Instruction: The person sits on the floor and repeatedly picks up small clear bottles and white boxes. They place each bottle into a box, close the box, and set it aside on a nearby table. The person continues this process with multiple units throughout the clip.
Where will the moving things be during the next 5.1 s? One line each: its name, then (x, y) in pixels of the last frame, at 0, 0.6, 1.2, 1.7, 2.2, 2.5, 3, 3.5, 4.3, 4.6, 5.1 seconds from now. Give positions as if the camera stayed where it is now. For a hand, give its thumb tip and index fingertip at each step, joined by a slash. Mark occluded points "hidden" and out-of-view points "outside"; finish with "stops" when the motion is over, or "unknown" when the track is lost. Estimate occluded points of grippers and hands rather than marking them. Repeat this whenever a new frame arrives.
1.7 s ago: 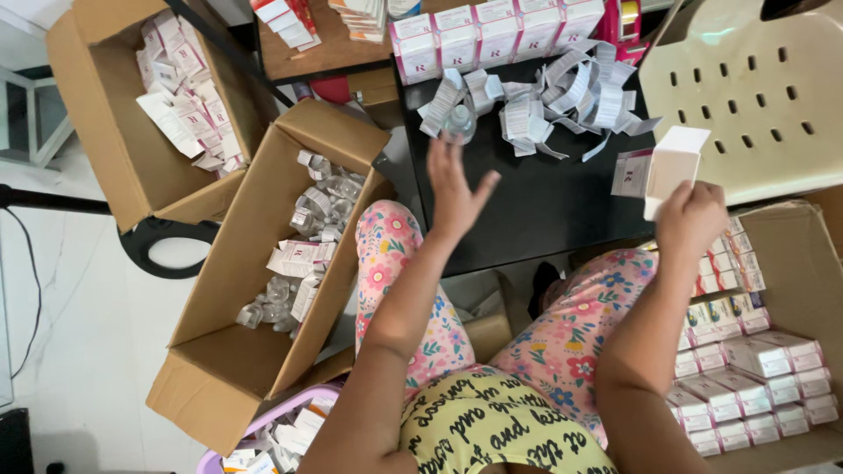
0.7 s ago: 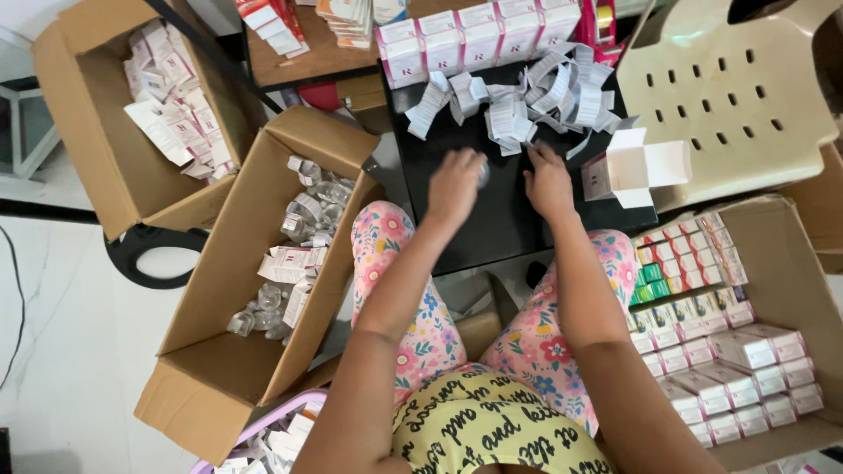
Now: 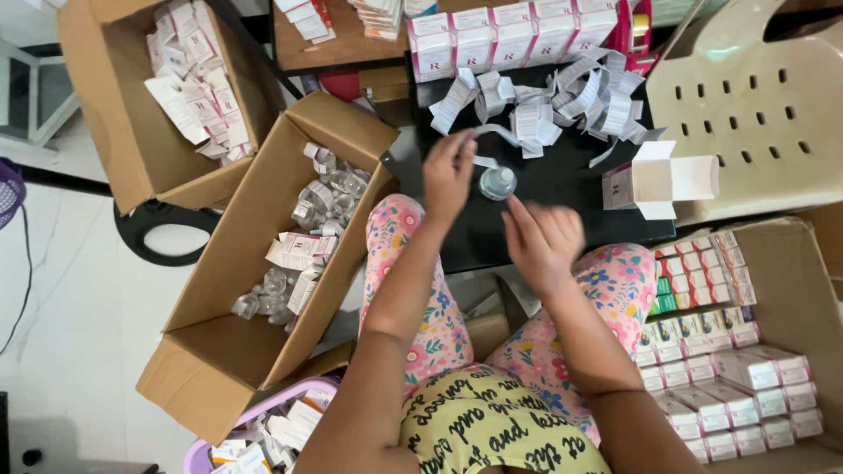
white and pink carton: (645, 183) (645, 183) (645, 183) (645, 183) (645, 183) (645, 183) (645, 183) (645, 183) (618, 195) (536, 197) (526, 209)
small clear bottle: (497, 183) (497, 183) (497, 183) (496, 178) (500, 178) (504, 180) (507, 184) (534, 179) (702, 181) (582, 190) (530, 214)
curled printed label strip: (490, 130) (491, 148) (504, 160) (508, 171) (506, 191) (504, 192) (504, 195) (521, 186) (665, 175) hidden hidden
left hand: (472, 142)/(471, 131) (473, 151)/(471, 148) (487, 161)/(487, 156) (503, 189)/(491, 150) (506, 190)/(486, 157) (514, 193)/(488, 168) (509, 196)/(496, 167) (508, 189)/(496, 157) (614, 226)/(617, 158) (529, 231)/(532, 165) (515, 239)/(532, 174)
right hand: (511, 217)/(515, 203) (566, 199)/(575, 184) (525, 183)/(533, 157) (518, 180)/(516, 170) (507, 199)/(517, 169) (508, 201)/(524, 165) (507, 203)/(526, 169) (518, 192)/(551, 163) (656, 197)/(717, 167) (573, 208)/(590, 171) (540, 232)/(531, 191)

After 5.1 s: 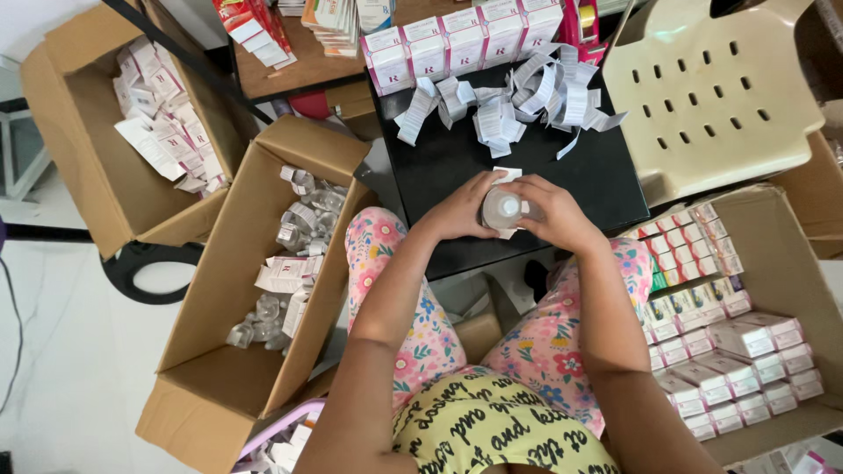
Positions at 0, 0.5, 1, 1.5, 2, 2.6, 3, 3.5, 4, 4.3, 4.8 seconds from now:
left hand: (496, 235)/(505, 169) (496, 230)/(505, 167) (498, 231)/(505, 171) (503, 231)/(504, 164) (502, 236)/(506, 168) (498, 234)/(505, 168) (502, 236)/(503, 170) (489, 254)/(497, 167) (509, 210)/(502, 176) (511, 229)/(502, 181) (509, 226)/(493, 174)
right hand: (518, 225)/(504, 186) (515, 214)/(502, 181) (519, 216)/(501, 183) (506, 195)/(498, 176) (510, 221)/(502, 187) (485, 240)/(492, 222) (489, 248)/(492, 221) (554, 197)/(552, 187) (544, 184)/(548, 183) (505, 195)/(510, 186) (496, 204)/(501, 198)

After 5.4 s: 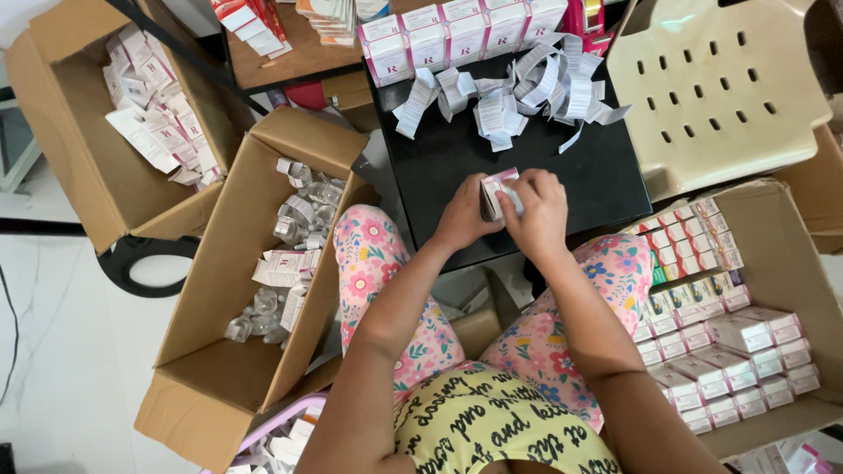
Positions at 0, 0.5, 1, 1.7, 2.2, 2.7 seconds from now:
white and pink carton: (499, 194) (377, 127) (375, 126) (393, 87) (392, 77) (399, 91)
pile of curled paper labels: (519, 93) (526, 95) (553, 103) stops
left hand: (506, 219)/(487, 177) (407, 138)/(344, 123) (407, 135)/(351, 118) (428, 98)/(368, 85) (428, 88)/(367, 82) (371, 97)/(320, 95)
right hand: (503, 198)/(508, 186) (452, 150)/(450, 121) (467, 127)/(464, 117) (525, 164)/(523, 149) (521, 167)/(520, 154) (572, 136)/(573, 128)

